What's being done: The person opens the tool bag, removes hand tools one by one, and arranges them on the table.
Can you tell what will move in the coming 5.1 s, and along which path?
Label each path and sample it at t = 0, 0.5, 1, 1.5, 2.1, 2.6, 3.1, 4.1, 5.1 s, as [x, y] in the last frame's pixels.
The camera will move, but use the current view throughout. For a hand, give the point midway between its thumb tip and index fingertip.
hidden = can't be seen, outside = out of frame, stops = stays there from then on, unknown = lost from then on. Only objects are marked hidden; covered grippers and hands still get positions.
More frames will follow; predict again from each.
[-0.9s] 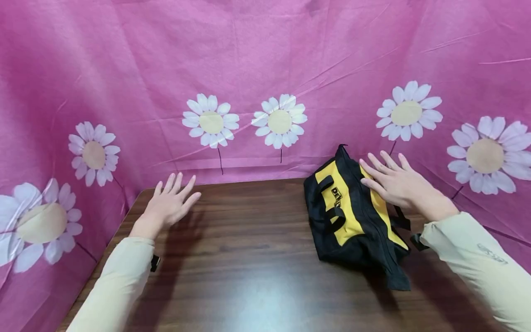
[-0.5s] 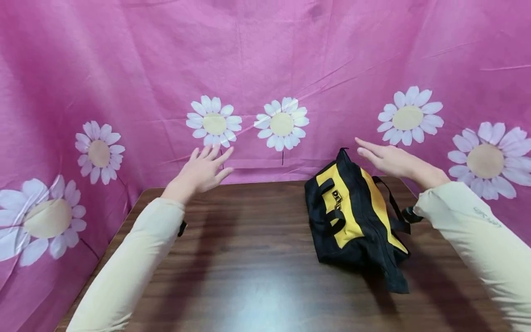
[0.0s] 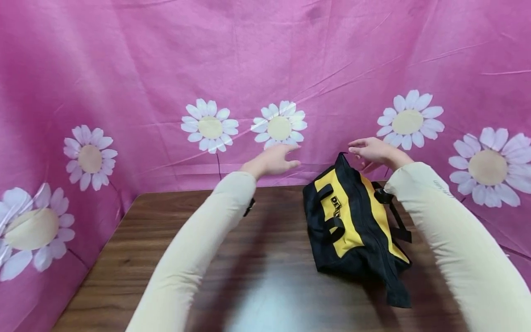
left hand: [307, 154] [340, 159] [346, 156] [345, 157] [343, 156] [343, 156] [344, 156] [339, 153] [360, 191]
right hand: [356, 145] [348, 146] [350, 157] [349, 155] [351, 159] [354, 161] [355, 169] [370, 195] [379, 209]

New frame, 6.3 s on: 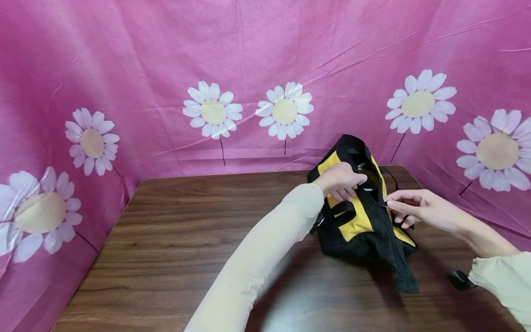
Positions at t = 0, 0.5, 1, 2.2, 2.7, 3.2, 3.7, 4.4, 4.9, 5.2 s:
left hand: [367, 187] [357, 182] [335, 181] [353, 192] [347, 187] [338, 200] [323, 211] [332, 202] [328, 217] [326, 229]
right hand: [396, 207] [414, 234] [430, 257] [398, 197] [402, 199] [405, 200] [419, 205] [400, 219] [418, 210] [412, 216]

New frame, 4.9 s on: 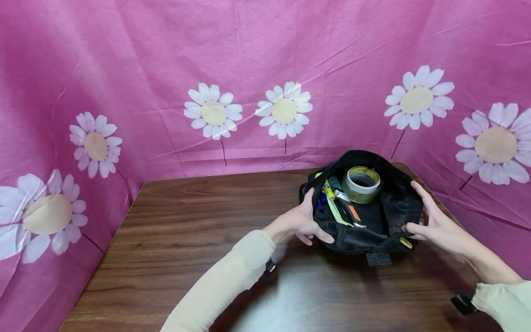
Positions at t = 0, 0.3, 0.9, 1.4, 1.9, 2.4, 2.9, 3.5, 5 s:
black and yellow tool bag: [362, 205] [359, 213] [358, 217] [360, 213] [363, 217] [362, 214] [361, 214] [359, 215] [357, 210]
white tape roll with yellow core: [363, 179] [363, 179] [363, 179] [363, 179] [363, 179] [363, 179] [363, 183] [358, 184] [299, 160]
left hand: [329, 214] [327, 226] [329, 227] [357, 194] [380, 153] [367, 173] [362, 183] [359, 188] [298, 154]
right hand: [418, 206] [412, 211] [405, 219] [403, 221] [404, 220] [403, 222] [403, 221] [403, 221] [408, 216]

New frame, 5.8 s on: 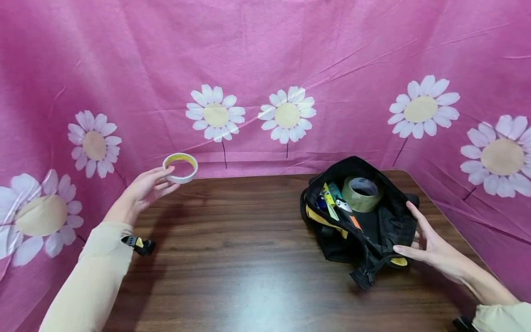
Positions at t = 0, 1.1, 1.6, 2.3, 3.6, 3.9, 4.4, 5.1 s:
white tape roll with yellow core: [180, 168] [146, 211] [149, 212] stops
left hand: [173, 169] [143, 216] [144, 219] [151, 206] [356, 150] [392, 145] [401, 163] [366, 199]

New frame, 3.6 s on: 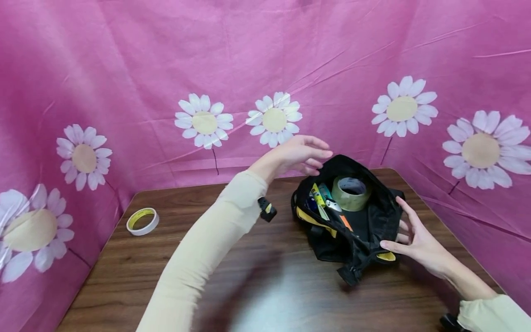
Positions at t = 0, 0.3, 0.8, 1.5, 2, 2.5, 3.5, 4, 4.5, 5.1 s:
black and orange utility knife: [344, 220] [344, 220] [344, 220] [344, 220] [344, 220] [351, 224] [355, 225] [361, 206] [342, 179] [295, 165]
left hand: [337, 151] [371, 144] [382, 161] [353, 198] [346, 208] [352, 209] [362, 212] [373, 191] [353, 157] [292, 149]

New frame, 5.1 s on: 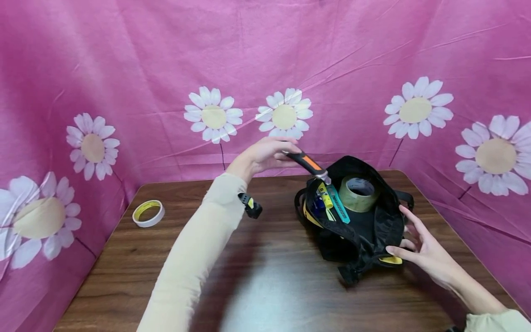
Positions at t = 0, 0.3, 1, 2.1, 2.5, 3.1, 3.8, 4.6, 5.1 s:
black and orange utility knife: [308, 163] [266, 172] [184, 216] [165, 230] stops
left hand: [305, 148] [260, 156] [174, 214] [164, 239] [162, 234] [160, 228] [222, 187] [322, 156] [371, 156]

